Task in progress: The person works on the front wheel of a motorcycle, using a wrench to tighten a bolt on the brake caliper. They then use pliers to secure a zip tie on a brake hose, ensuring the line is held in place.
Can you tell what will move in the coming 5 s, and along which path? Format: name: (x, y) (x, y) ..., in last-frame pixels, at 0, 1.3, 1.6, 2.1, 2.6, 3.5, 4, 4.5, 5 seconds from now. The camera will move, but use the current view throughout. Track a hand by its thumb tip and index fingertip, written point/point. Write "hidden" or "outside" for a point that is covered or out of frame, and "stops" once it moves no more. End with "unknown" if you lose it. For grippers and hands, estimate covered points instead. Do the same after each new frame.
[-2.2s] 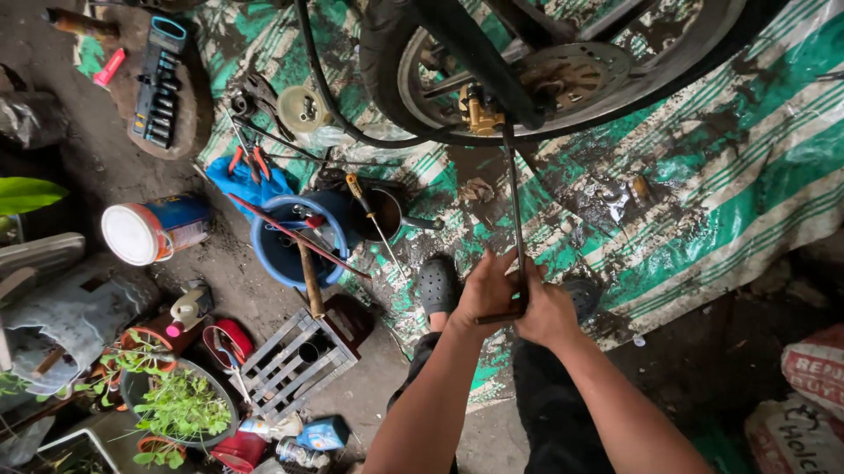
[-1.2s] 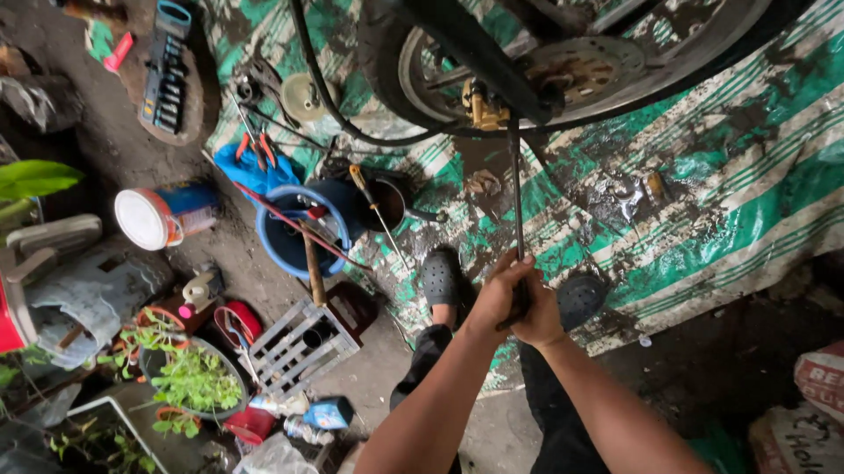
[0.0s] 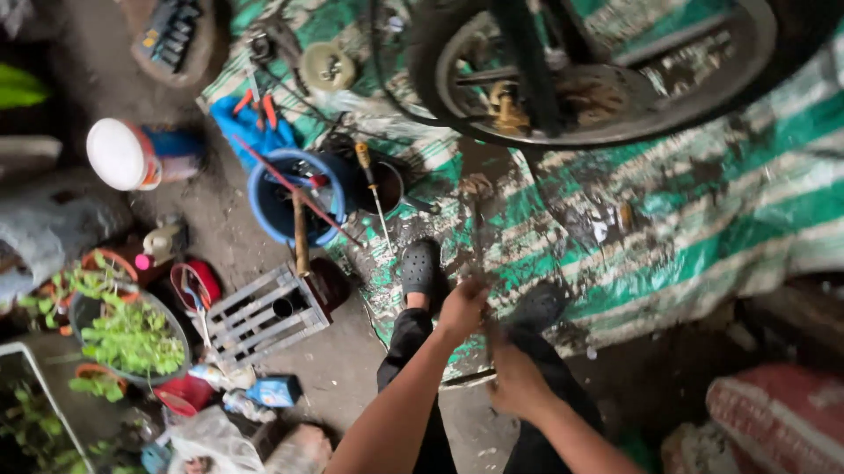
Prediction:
black T-handle socket wrench: (481, 283) (259, 236) (284, 203) (264, 223) (283, 215) (289, 208) stops
left hand: (486, 288)/(486, 292) (279, 258)/(269, 248) (295, 223)/(295, 217) (278, 241)/(275, 232) (286, 231)/(281, 220) (340, 255)/(399, 246) (451, 256)/(436, 237) (479, 165)/(486, 153) (493, 92)/(500, 96)
right hand: (495, 382)/(490, 323) (412, 350)/(418, 342) (383, 344)/(384, 342) (366, 347)/(371, 345) (346, 348)/(351, 350) (425, 242)/(428, 222) (492, 276)/(435, 278) (535, 318)/(517, 316) (499, 350)/(489, 350)

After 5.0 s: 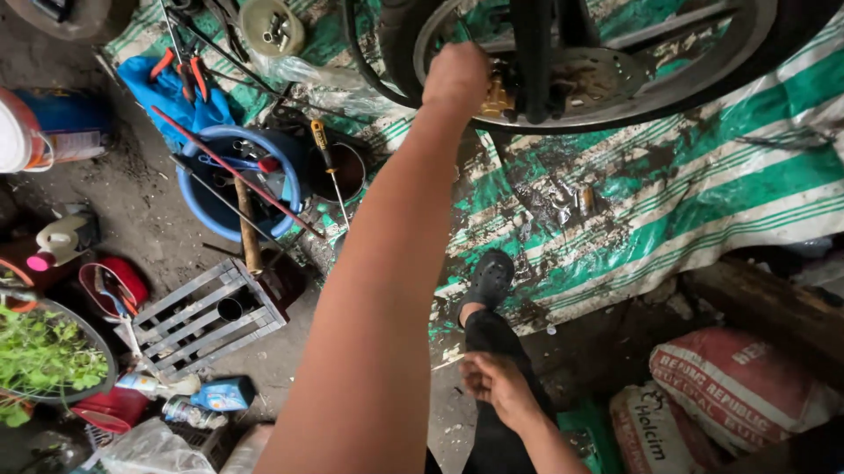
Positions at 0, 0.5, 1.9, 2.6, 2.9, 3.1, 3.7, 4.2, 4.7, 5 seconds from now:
black brake hose: (365, 72) (365, 72) (365, 72) (360, 38) (365, 28) (360, 52) (361, 68) (363, 87) stops
left hand: (471, 78)/(478, 82) (472, 72)/(486, 78) (478, 91)/(480, 94) (381, 55)/(374, 43) (380, 39)/(378, 30) (358, 68)/(369, 60) (385, 98)/(374, 70) (382, 112)/(347, 84) (404, 287)/(421, 281) (380, 292)/(402, 301)
right hand: (477, 357)/(465, 356) (493, 372)/(486, 372) (496, 371)/(489, 371) (486, 370)/(479, 369) (469, 376)/(463, 376) (460, 373)/(455, 374) (460, 378)/(455, 380) (472, 377)/(468, 378) (443, 331)/(437, 311) (353, 310)/(370, 307)

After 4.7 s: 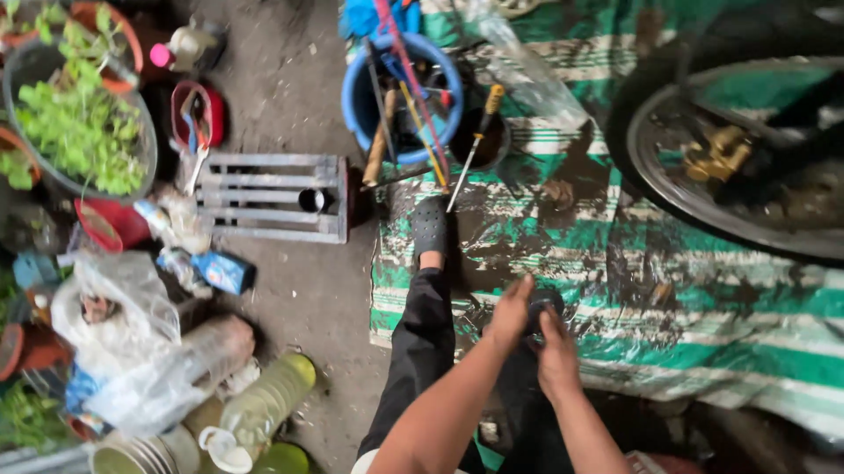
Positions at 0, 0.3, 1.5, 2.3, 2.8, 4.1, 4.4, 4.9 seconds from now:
blue plastic bucket of tools: (402, 99) (402, 99) (402, 99) (403, 92) (373, 115) stops
small metal hose bracket with wire loop: hidden hidden hidden hidden hidden (573, 28) (538, 114) (551, 207)
left hand: (531, 275)/(536, 279) (506, 267)/(517, 287) (403, 144)/(415, 146) (357, 42)/(350, 64) (335, 120)/(328, 127) (484, 155)/(484, 145) (458, 159)/(458, 156) (564, 180)/(564, 169)
right hand: (533, 332)/(534, 312) (504, 269)/(496, 275) (442, 118)/(452, 113) (423, 83)/(457, 62) (387, 92)/(405, 55) (577, 23)/(580, 14) (549, 114)/(558, 107) (570, 235)/(572, 212)

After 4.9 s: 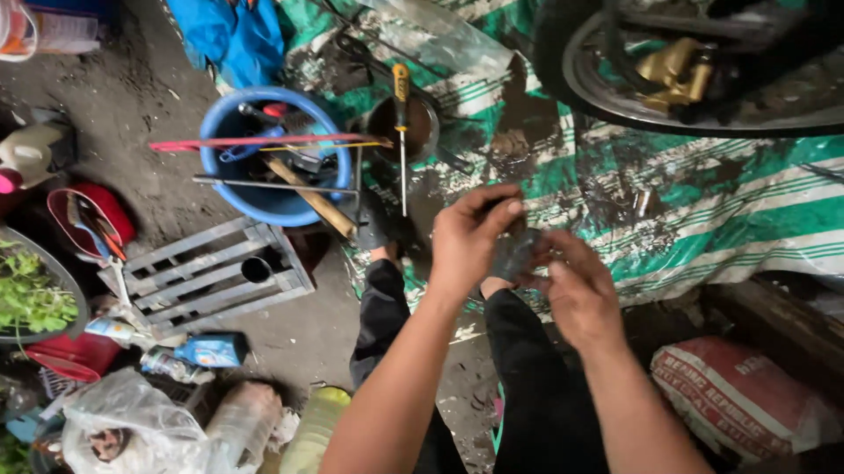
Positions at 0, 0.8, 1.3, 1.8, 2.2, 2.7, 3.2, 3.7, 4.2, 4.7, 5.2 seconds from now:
small metal hose bracket with wire loop: (521, 240) (666, 258) (637, 251) (590, 260) (541, 245) (467, 222) (455, 195) (604, 197) (621, 151) (579, 120) (598, 75)
left hand: (525, 207)/(520, 190) (667, 275)/(649, 227) (658, 270)/(636, 233) (600, 257)/(581, 247) (535, 248)/(519, 244) (315, 195)/(299, 188) (293, 191)/(278, 186) (331, 190)/(293, 175) (613, 166)/(602, 130) (565, 136)/(578, 113) (594, 83)/(581, 41)
right hand: (554, 265)/(547, 231) (664, 297)/(683, 265) (640, 289)/(657, 263) (587, 282)/(603, 259) (541, 267)/(551, 247) (452, 233)/(457, 215) (466, 213)/(461, 196) (605, 220)/(616, 188) (611, 208)/(642, 171) (626, 178)/(641, 149) (662, 112)/(674, 36)

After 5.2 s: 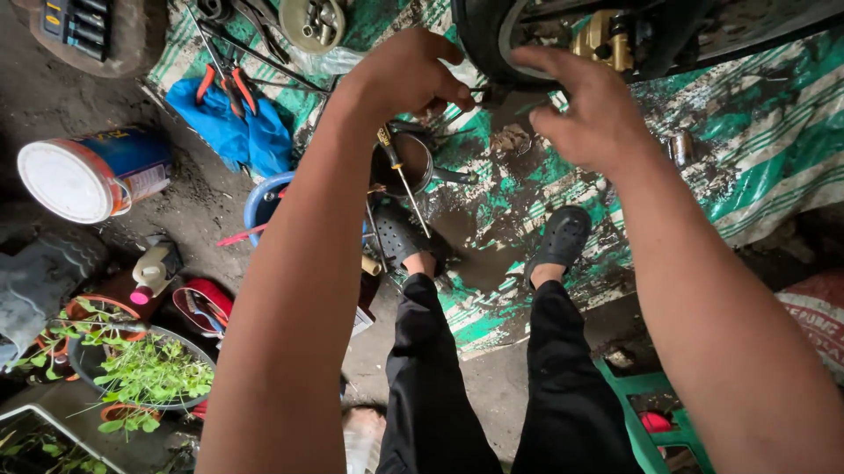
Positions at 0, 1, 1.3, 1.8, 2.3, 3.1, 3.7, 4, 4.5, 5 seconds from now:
black brake hose: (480, 59) (480, 59) (480, 59) (472, 52) (474, 52) (465, 56) stops
small metal hose bracket with wire loop: (483, 95) (472, 76) (475, 70) (486, 81) (497, 94) (497, 101) (501, 100) (499, 101) (503, 102) (501, 109)
left hand: (473, 108)/(463, 70) (431, 96)/(430, 67) (438, 72)/(437, 50) (447, 67)/(448, 56) (462, 51)/(472, 40) (453, 50)/(457, 22) (460, 46)/(447, 32) (459, 50)/(450, 35) stops
right hand: (535, 116)/(518, 49) (515, 77)/(506, 65) (524, 83)/(508, 65) (518, 114)/(512, 68) (508, 118)/(516, 76) (509, 129)/(517, 78) (513, 121)/(521, 77) (522, 115)/(520, 76) (520, 116)/(521, 75) (503, 122)/(521, 81)

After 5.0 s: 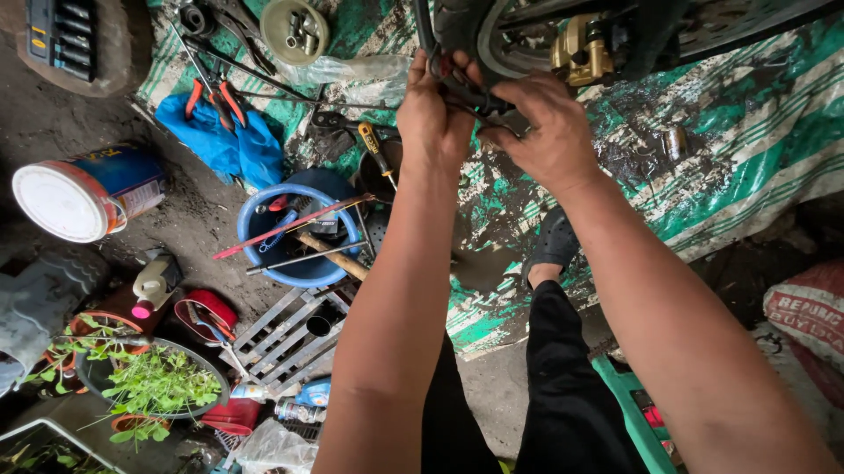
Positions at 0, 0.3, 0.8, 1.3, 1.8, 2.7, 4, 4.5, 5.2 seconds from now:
black brake hose: (435, 63) (435, 62) (433, 58) (432, 40) (434, 23) (431, 27) (409, 27) (403, 15) (432, 7)
small metal hose bracket with wire loop: (480, 116) (480, 113) (481, 108) (485, 102) (497, 96) (483, 98) (470, 95) (467, 81) (519, 89)
left hand: (434, 63)/(427, 50) (438, 77)/(452, 63) (434, 74)/(443, 73) (436, 67)/(450, 70) (465, 62)/(449, 31) (465, 68)/(437, 6) (390, 40)/(421, 29) (409, 29)/(430, 20) (529, 80)/(504, 60)
right hand: (482, 130)/(496, 90) (478, 132)/(494, 90) (476, 134)/(493, 82) (477, 127)/(493, 86) (482, 125)/(510, 95) (504, 115)/(505, 95) (509, 113)/(513, 96) (515, 98)/(508, 81) (523, 89)/(524, 63)

